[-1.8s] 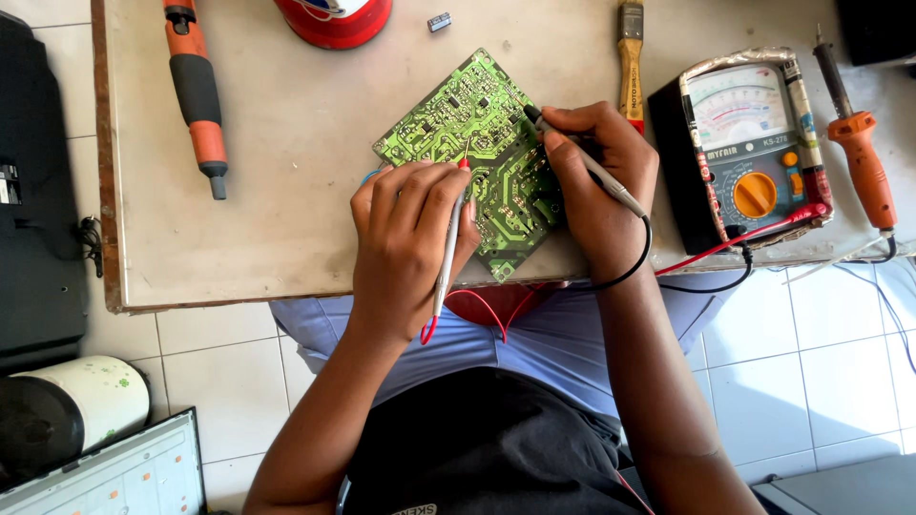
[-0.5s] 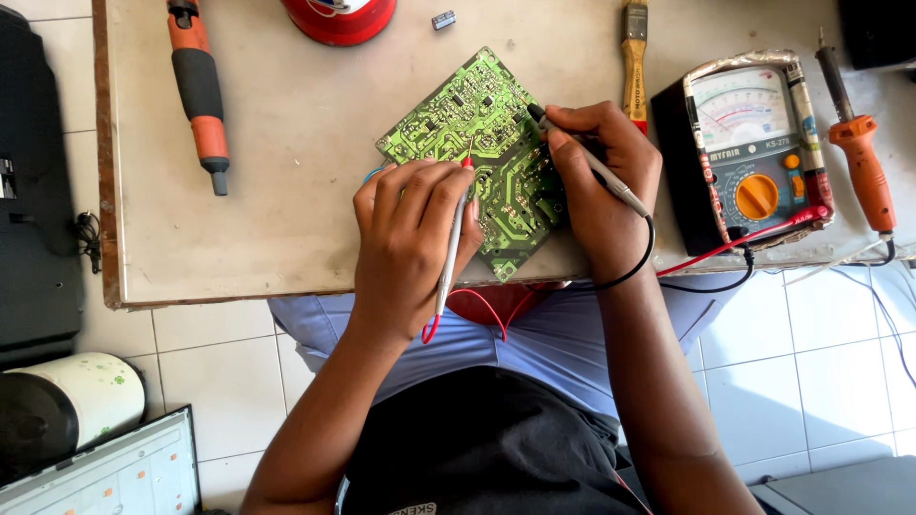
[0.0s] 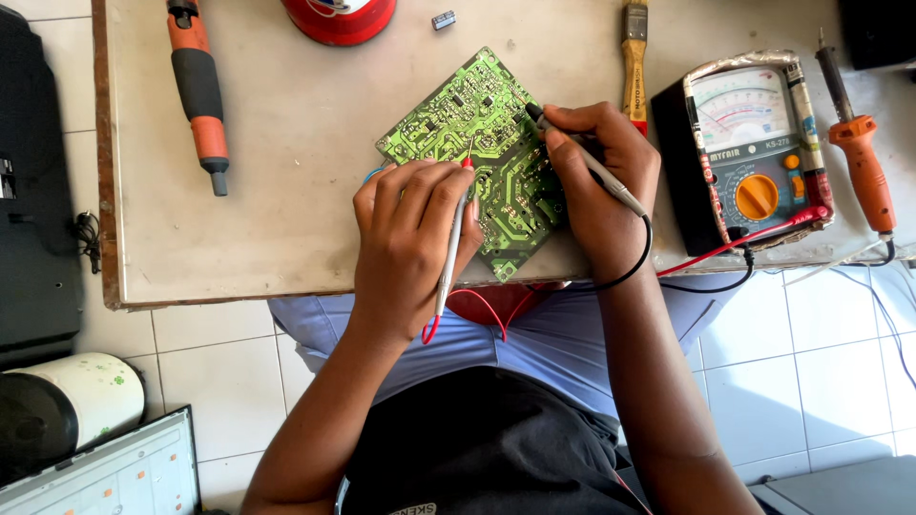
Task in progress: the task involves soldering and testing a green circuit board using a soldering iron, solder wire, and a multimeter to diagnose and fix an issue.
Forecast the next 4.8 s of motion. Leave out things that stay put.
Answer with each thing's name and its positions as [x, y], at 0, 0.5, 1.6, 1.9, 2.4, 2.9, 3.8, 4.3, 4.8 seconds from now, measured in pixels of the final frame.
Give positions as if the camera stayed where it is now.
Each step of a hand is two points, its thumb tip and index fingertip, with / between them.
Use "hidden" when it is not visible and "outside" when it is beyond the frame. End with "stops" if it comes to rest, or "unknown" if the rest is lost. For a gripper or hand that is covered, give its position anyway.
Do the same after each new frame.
red-tipped multimeter probe: [454, 237] [454, 238] [447, 254] [438, 259] [433, 257] [443, 255] stops
black-tipped multimeter probe: [587, 160] [585, 158] [609, 155] [612, 156] [593, 186] [549, 225] [548, 219] [554, 200] [542, 194]
left hand: [470, 199]/[473, 170] [470, 199]/[473, 169] [466, 211]/[469, 186] [452, 208]/[451, 185] [443, 207]/[440, 186] [451, 205]/[452, 191] stops
right hand: [554, 130]/[552, 115] [551, 129]/[549, 113] [586, 120]/[580, 102] [590, 115]/[588, 102] [555, 146]/[557, 144] [499, 184]/[502, 196] [493, 184]/[494, 188] [495, 184]/[508, 158] [483, 182]/[488, 159]

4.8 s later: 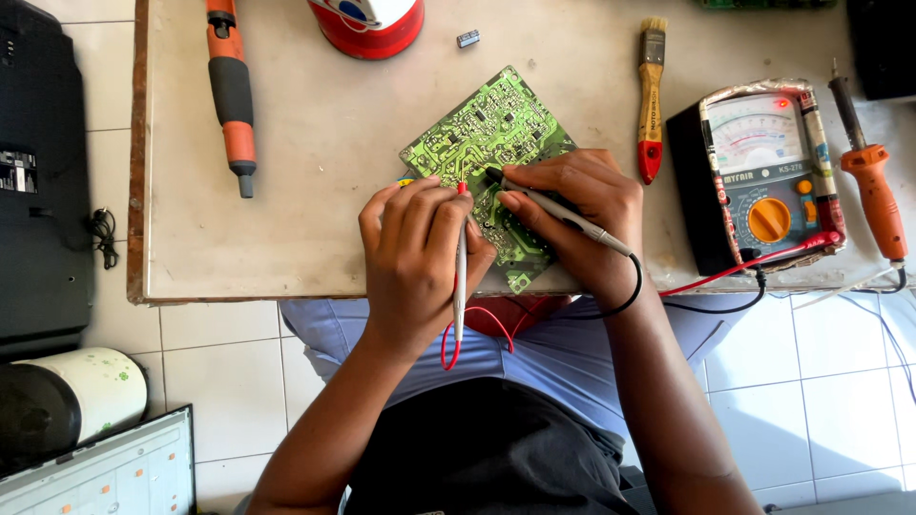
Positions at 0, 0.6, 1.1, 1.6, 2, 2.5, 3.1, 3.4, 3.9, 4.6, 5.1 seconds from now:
black-tipped multimeter probe: [558, 210] [563, 209] [563, 209] [561, 214] [561, 214] [570, 214] [569, 212] [569, 213] [573, 215] stops
right hand: [501, 196]/[507, 174] [507, 189]/[512, 170] [508, 189]/[510, 173] [508, 195]/[509, 182] [507, 193]/[508, 181] [516, 187]/[519, 175] [513, 184]/[517, 177] [514, 183]/[519, 180] [520, 181]/[525, 182] stops

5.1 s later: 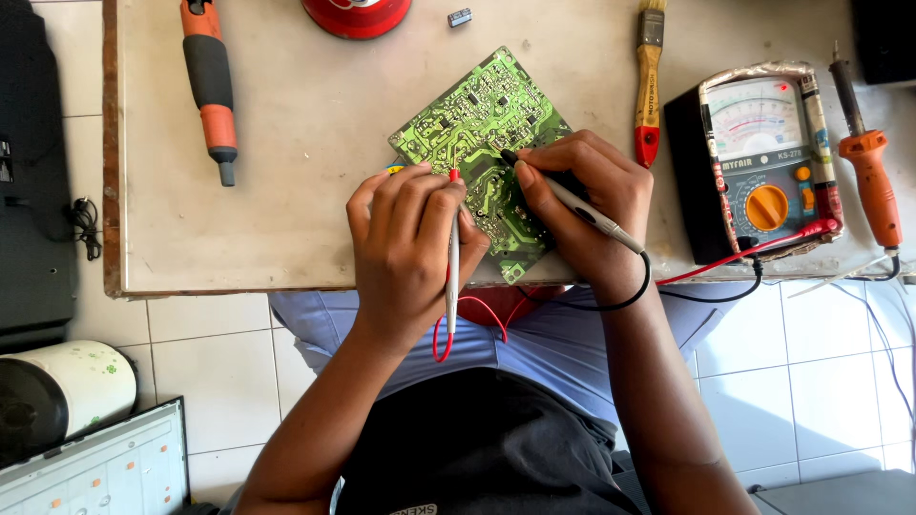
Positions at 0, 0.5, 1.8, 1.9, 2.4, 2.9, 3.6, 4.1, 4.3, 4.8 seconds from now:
black-tipped multimeter probe: [572, 200] [572, 200] [572, 200] [574, 200] [571, 201] [567, 208] [562, 209] [566, 207] [564, 207] [588, 217]
right hand: [520, 164]/[521, 162] [521, 163]/[522, 162] [524, 159]/[525, 159] [527, 159]/[528, 161] [520, 163]/[522, 165] [515, 175]/[516, 167] [507, 179]/[508, 176] [514, 173]/[515, 173] [514, 172]/[517, 175] [537, 180]/[539, 181]

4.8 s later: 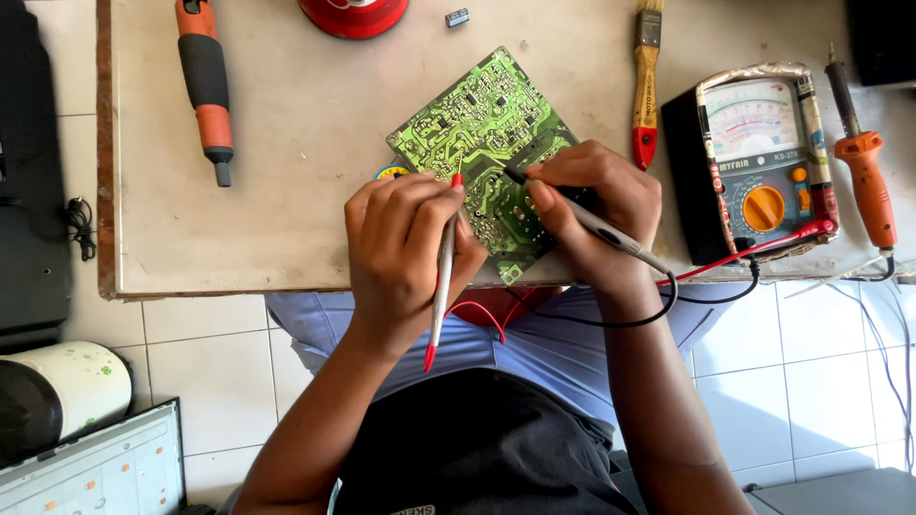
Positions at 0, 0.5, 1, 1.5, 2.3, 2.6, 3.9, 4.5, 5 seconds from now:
red-tipped multimeter probe: [444, 269] [448, 303] [439, 317] [437, 319] [442, 318] [440, 318] [447, 313] stops
black-tipped multimeter probe: [587, 219] [617, 231] [613, 263] [612, 269] [609, 271] [609, 272] [610, 265] [605, 268] [603, 268]
left hand: [459, 213]/[461, 200] [481, 254]/[489, 242] [468, 262]/[476, 255] [466, 262]/[477, 255] [465, 262]/[476, 258] [467, 262]/[475, 258] [483, 259]/[489, 252] stops
right hand: [536, 182]/[537, 183] [559, 197]/[584, 172] [542, 227]/[557, 216] [536, 228]/[553, 232] [533, 231]/[550, 238] [534, 230]/[551, 239] [539, 214]/[553, 220] [531, 222]/[546, 228] [529, 226]/[539, 228]

